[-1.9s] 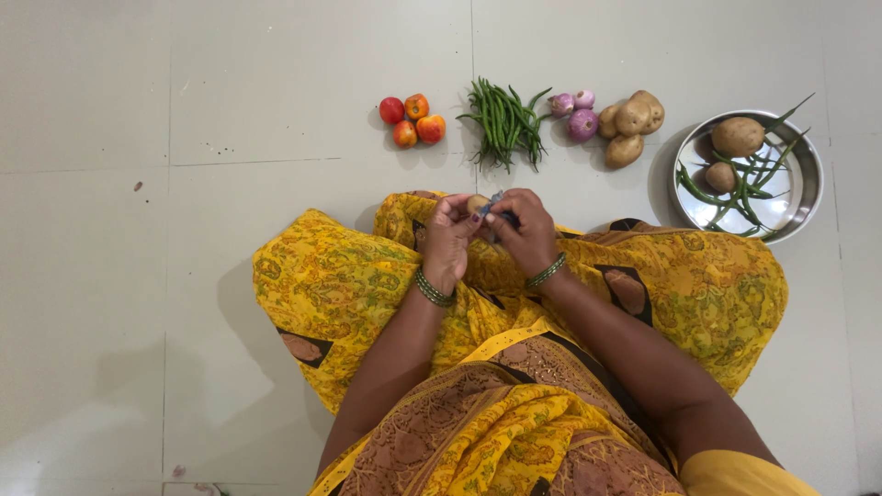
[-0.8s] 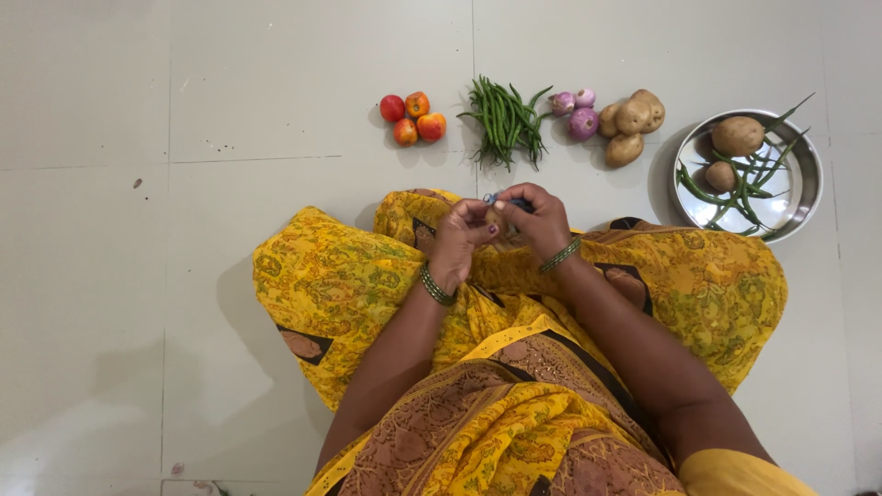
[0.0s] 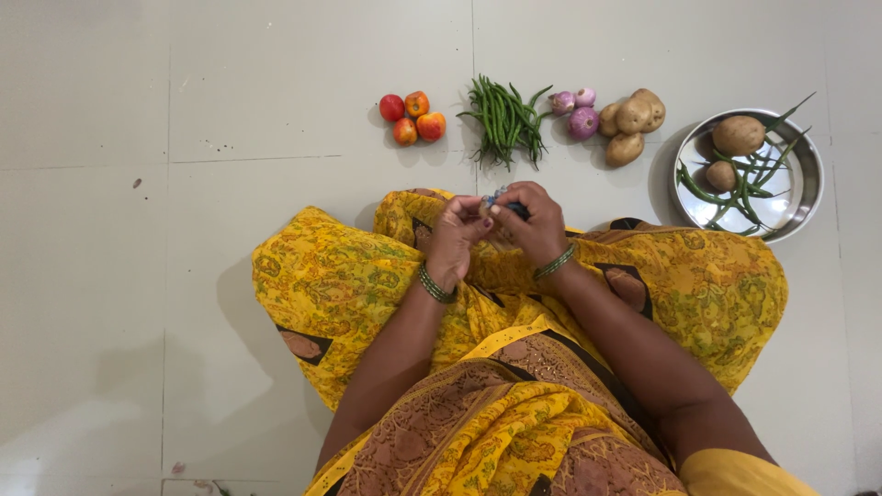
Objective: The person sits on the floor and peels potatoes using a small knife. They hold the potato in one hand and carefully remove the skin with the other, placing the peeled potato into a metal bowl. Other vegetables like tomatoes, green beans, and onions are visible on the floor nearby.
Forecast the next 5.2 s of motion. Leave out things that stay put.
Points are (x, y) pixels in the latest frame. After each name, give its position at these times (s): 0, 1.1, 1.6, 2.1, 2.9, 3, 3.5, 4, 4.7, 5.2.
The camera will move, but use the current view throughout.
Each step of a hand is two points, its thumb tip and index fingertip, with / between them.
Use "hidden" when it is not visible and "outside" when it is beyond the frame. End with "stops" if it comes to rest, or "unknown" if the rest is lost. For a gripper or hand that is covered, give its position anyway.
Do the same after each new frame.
left hand: (489, 217)/(482, 201) (495, 221)/(489, 207) (476, 207)/(469, 195) (494, 221)/(489, 205) (490, 217)/(483, 201) (496, 223)/(490, 206) (475, 207)/(467, 195) (499, 224)/(491, 208) (493, 218)/(487, 203) (479, 206)/(470, 196)

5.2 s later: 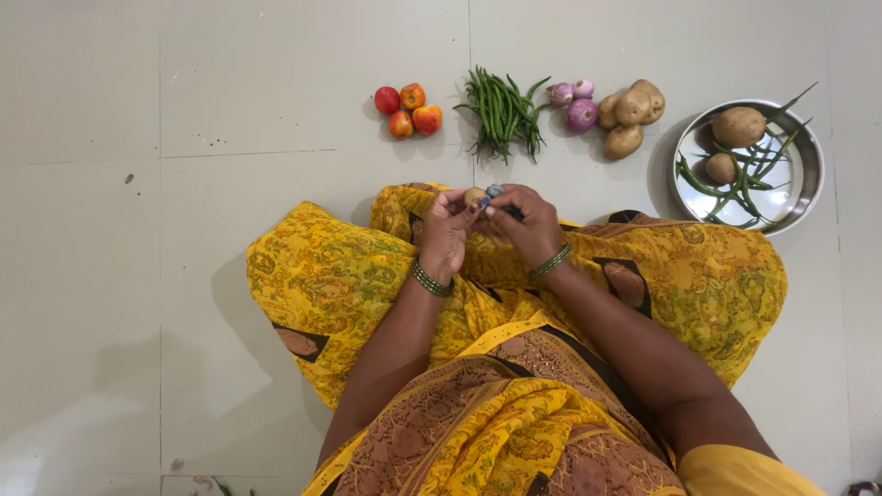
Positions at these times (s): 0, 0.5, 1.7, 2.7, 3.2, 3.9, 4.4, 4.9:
small brown potato: (474, 198) (490, 212) (483, 207) (486, 212) (478, 202) (488, 212) stops
small blue peeler knife: (496, 198) (501, 197) (498, 199) (498, 202) (497, 206) (506, 213) stops
left hand: (476, 203)/(468, 193) (491, 217)/(487, 203) (483, 210)/(477, 198) (485, 215)/(481, 200) (482, 212)/(472, 194) (491, 223)/(488, 204) (491, 224)/(491, 212) (496, 226)/(491, 214)

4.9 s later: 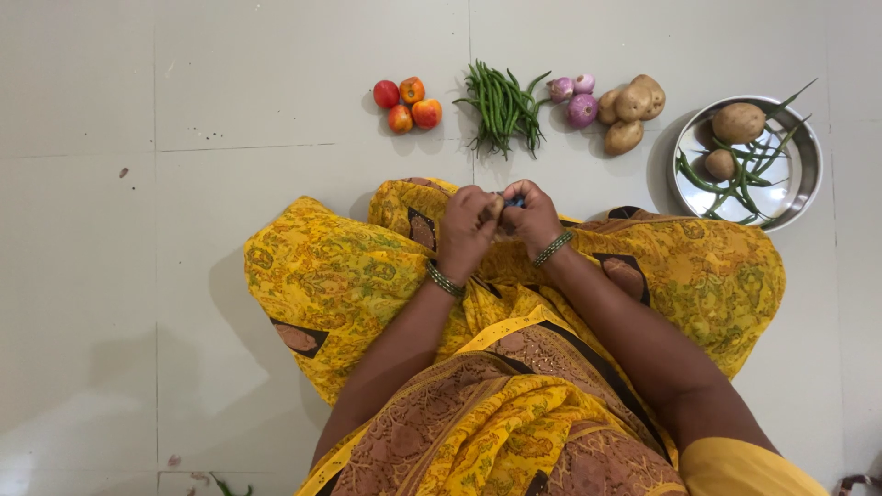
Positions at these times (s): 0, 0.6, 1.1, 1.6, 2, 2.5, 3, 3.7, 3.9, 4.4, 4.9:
small brown potato: (493, 205) (484, 193) (474, 199) (471, 201) (475, 198) (475, 193) (474, 198) (480, 195) (480, 193) (475, 204) (481, 199)
small blue peeler knife: (513, 203) (509, 194) (499, 203) (491, 206) (498, 199) (501, 196) (492, 209) (505, 196) (505, 195) (491, 210) (506, 193)
left hand: (497, 215)/(493, 203) (484, 205)/(480, 179) (467, 201)/(474, 182) (461, 201)/(472, 183) (464, 201)/(474, 183) (472, 196)/(480, 176) (470, 203)/(482, 183) (472, 201)/(486, 182) (475, 193)/(487, 183) (471, 209)/(483, 189) (474, 191)/(475, 184)
right hand: (501, 209)/(506, 196) (500, 204)/(493, 180) (495, 209)/(485, 185) (486, 213)/(477, 189) (490, 207)/(482, 183) (486, 209)/(491, 178) (481, 218)/(483, 182) (490, 210)/(495, 180) (491, 207)/(495, 181) (482, 221)/(485, 188) (490, 204)/(502, 179)

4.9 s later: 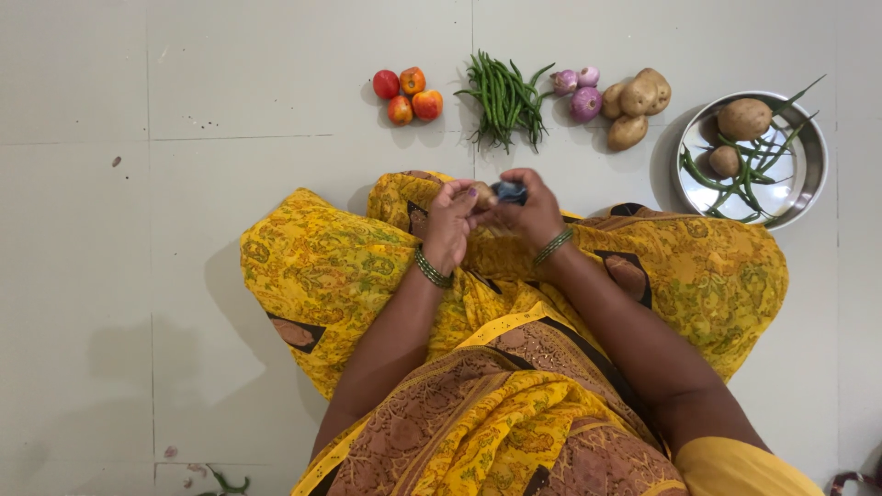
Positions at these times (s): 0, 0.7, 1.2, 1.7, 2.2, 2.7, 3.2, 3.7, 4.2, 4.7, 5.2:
small brown potato: (482, 197) (481, 207) (482, 209) (470, 214) (488, 214) (485, 215) (481, 207) (478, 200) (490, 209) (483, 181) (497, 193)
small blue peeler knife: (509, 192) (488, 203) (490, 201) (474, 202) (488, 199) (484, 200) (490, 199) (488, 198) (499, 200) (514, 169) (505, 178)
left hand: (476, 189)/(476, 182) (478, 198)/(482, 190) (476, 199)/(478, 189) (471, 203)/(473, 189) (481, 205)/(485, 196) (477, 203)/(481, 195) (472, 199)/(475, 189) (472, 192)/(476, 183) (486, 199)/(490, 184) (476, 175)/(486, 158) (488, 186)/(496, 172)
right hand: (492, 203)/(504, 177) (495, 203)/(487, 184) (499, 206)/(492, 190) (483, 216)/(482, 202) (497, 203)/(491, 188) (492, 206)/(489, 192) (497, 201)/(495, 190) (494, 194)/(490, 188) (505, 194)/(502, 187) (520, 168)/(511, 154) (510, 175)/(505, 166)

